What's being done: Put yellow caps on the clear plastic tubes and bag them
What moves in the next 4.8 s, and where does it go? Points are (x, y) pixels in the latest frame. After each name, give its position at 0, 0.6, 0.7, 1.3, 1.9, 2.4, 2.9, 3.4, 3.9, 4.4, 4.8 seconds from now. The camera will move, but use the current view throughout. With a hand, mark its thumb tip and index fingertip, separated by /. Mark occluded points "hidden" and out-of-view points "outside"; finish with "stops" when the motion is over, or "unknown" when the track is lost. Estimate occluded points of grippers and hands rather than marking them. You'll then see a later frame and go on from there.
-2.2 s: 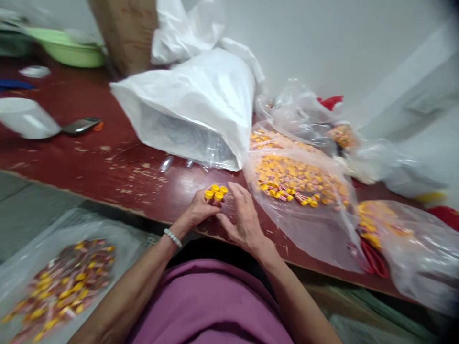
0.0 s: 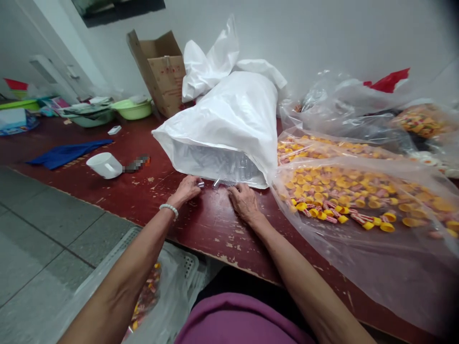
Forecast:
bunch of clear plastic tubes: (201, 184) (216, 180) (218, 184) (217, 198) (200, 189) (220, 201) (222, 201) (241, 211) (249, 228) stops
yellow cap with striped insert: hidden hidden hidden hidden hidden hidden hidden hidden (268, 221) (257, 219) (258, 218)
left hand: (198, 189)/(204, 185) (215, 185)/(220, 181) (219, 188)/(220, 183) (224, 213)/(230, 195) (214, 195)/(208, 187) (230, 213)/(226, 192) (235, 213)/(230, 193) (253, 227)/(250, 206) (256, 241)/(262, 223) (259, 241)/(258, 226) (260, 242)/(258, 224)
right hand: (231, 194)/(228, 191) (239, 194)/(237, 189) (239, 196)/(235, 189) (225, 199)/(226, 188) (230, 185)/(229, 178) (232, 203)/(228, 187) (337, 214)/(329, 207) (347, 210)/(346, 205) (271, 226)/(265, 208) (292, 226)/(277, 213) (326, 219)/(321, 212)

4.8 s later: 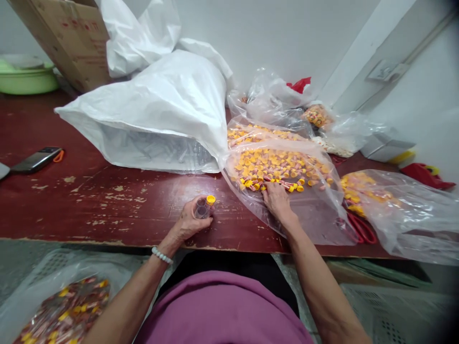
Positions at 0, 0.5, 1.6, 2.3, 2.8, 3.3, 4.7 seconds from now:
bunch of clear plastic tubes: (203, 208) (202, 208) (207, 209) (203, 209) (208, 210) (205, 212) (189, 225)
yellow cap with striped insert: hidden (217, 195) (216, 206) (217, 208) (217, 209) hidden hidden
yellow cap with striped insert: hidden hidden (276, 186) (203, 205) (205, 206) hidden hidden
left hand: (214, 220)/(212, 206) (214, 220)/(212, 206) (213, 220)/(214, 206) (212, 220)/(216, 205) (211, 220)/(215, 204) (211, 221)/(216, 206) (200, 244)/(205, 228)
right hand: (265, 191)/(261, 186) (217, 203)/(215, 197) (274, 187)/(271, 186) (206, 218)/(202, 210) (259, 187)/(262, 185) (213, 212)/(204, 210) (195, 236)/(185, 211)

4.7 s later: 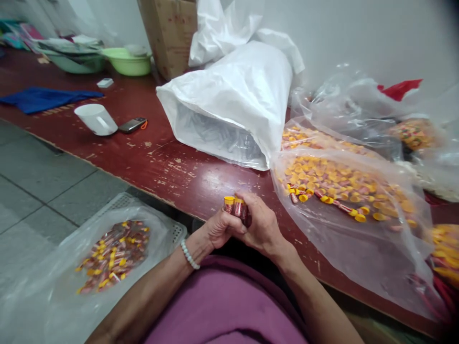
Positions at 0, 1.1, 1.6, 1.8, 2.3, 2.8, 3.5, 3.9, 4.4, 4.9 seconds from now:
bunch of clear plastic tubes: (236, 209) (204, 219) (119, 263) hidden hidden hidden hidden hidden hidden hidden
bunch of clear plastic tubes: hidden hidden hidden hidden hidden hidden (226, 141) (226, 161) (234, 184) (231, 189)
left hand: (243, 230)/(250, 218) (216, 239)/(218, 221) (129, 248)/(126, 248) (125, 250)/(122, 253) (190, 174)/(189, 164) (251, 154)/(244, 144) (233, 152)/(230, 138) (237, 169)/(231, 154) (244, 196)/(236, 170) (243, 200)/(235, 179)
right hand: (237, 221)/(238, 195) (199, 242)/(207, 201) (224, 215)/(227, 200) (222, 215)/(221, 204) (226, 214)/(222, 207) (231, 210)/(226, 205) (234, 209)/(228, 205) (240, 203)/(241, 189) (236, 197)/(245, 184) (237, 201)/(240, 191)

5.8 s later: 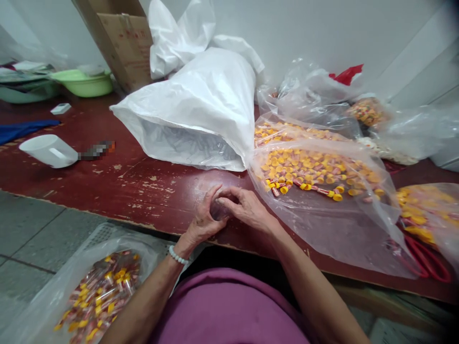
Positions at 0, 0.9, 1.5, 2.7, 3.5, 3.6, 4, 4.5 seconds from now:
bunch of clear plastic tubes: (218, 207) (208, 199) (196, 199) (226, 225) (236, 237) (234, 236) (239, 239) (236, 227)
yellow cap with striped insert: hidden hidden hidden hidden (275, 201) (267, 205) (258, 213) (248, 203)
left hand: (227, 216)/(222, 186) (222, 211)/(213, 188) (213, 204)/(203, 192) (240, 235)/(240, 218) (252, 252)/(251, 231) (252, 252)/(250, 230) (257, 263)/(252, 235) (252, 241)/(247, 221)
right hand: (222, 200)/(217, 197) (220, 213)/(217, 206) (228, 201)/(224, 191) (274, 189)/(269, 181) (275, 206)/(274, 203) (272, 209)/(268, 206) (260, 223)/(255, 218) (287, 188)/(283, 184)

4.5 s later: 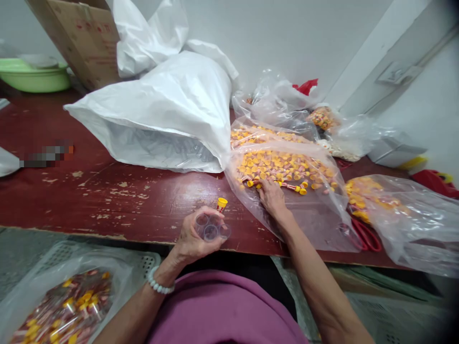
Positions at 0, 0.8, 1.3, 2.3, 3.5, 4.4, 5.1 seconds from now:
bunch of clear plastic tubes: (211, 226) (217, 226) (208, 219) (222, 224) (229, 216) (219, 213) (216, 216)
yellow cap with striped insert: hidden (221, 217) (211, 212) (221, 215) (229, 209) (217, 208) hidden
yellow cap with striped insert: hidden hidden hidden (233, 224) (238, 220) (227, 212) hidden
left hand: (227, 239)/(221, 220) (233, 237)/(226, 218) (222, 230)/(216, 214) (231, 233)/(224, 217) (237, 227)/(232, 212) (231, 226)/(222, 210) (227, 232)/(225, 217)
right hand: (261, 187)/(258, 183) (230, 221)/(221, 217) (287, 185)/(282, 181) (247, 224)/(239, 208) (252, 216)/(238, 206) (254, 182)/(249, 177) (209, 245)/(211, 202)

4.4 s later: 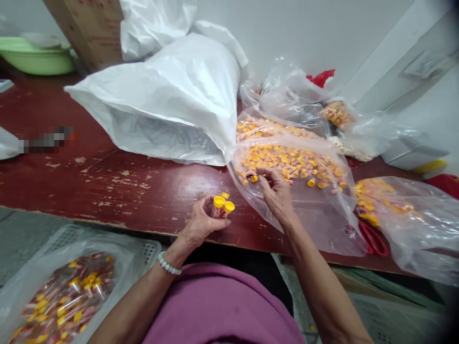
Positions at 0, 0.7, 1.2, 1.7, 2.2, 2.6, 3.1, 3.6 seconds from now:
bunch of clear plastic tubes: (221, 207) (218, 210) (215, 210) (212, 209) (221, 215) (231, 219) (219, 217) (215, 210)
yellow cap with striped insert: (229, 206) hidden hidden hidden (230, 215) (241, 221) (234, 215) (226, 209)
yellow cap with striped insert: hidden hidden hidden hidden (251, 175) (242, 190) hidden hidden
left hand: (232, 221)/(224, 204) (228, 227)/(226, 212) (228, 227)/(226, 215) (227, 223)/(225, 210) (231, 228)/(224, 208) (235, 230)/(234, 213) (230, 232)/(230, 216) (227, 227)/(222, 210)
right hand: (259, 178)/(254, 172) (209, 239)/(213, 196) (209, 236)/(210, 200) (212, 234)/(214, 199) (256, 179)/(251, 172) (241, 194)/(245, 185) (206, 250)/(216, 203) (211, 247)/(228, 185)

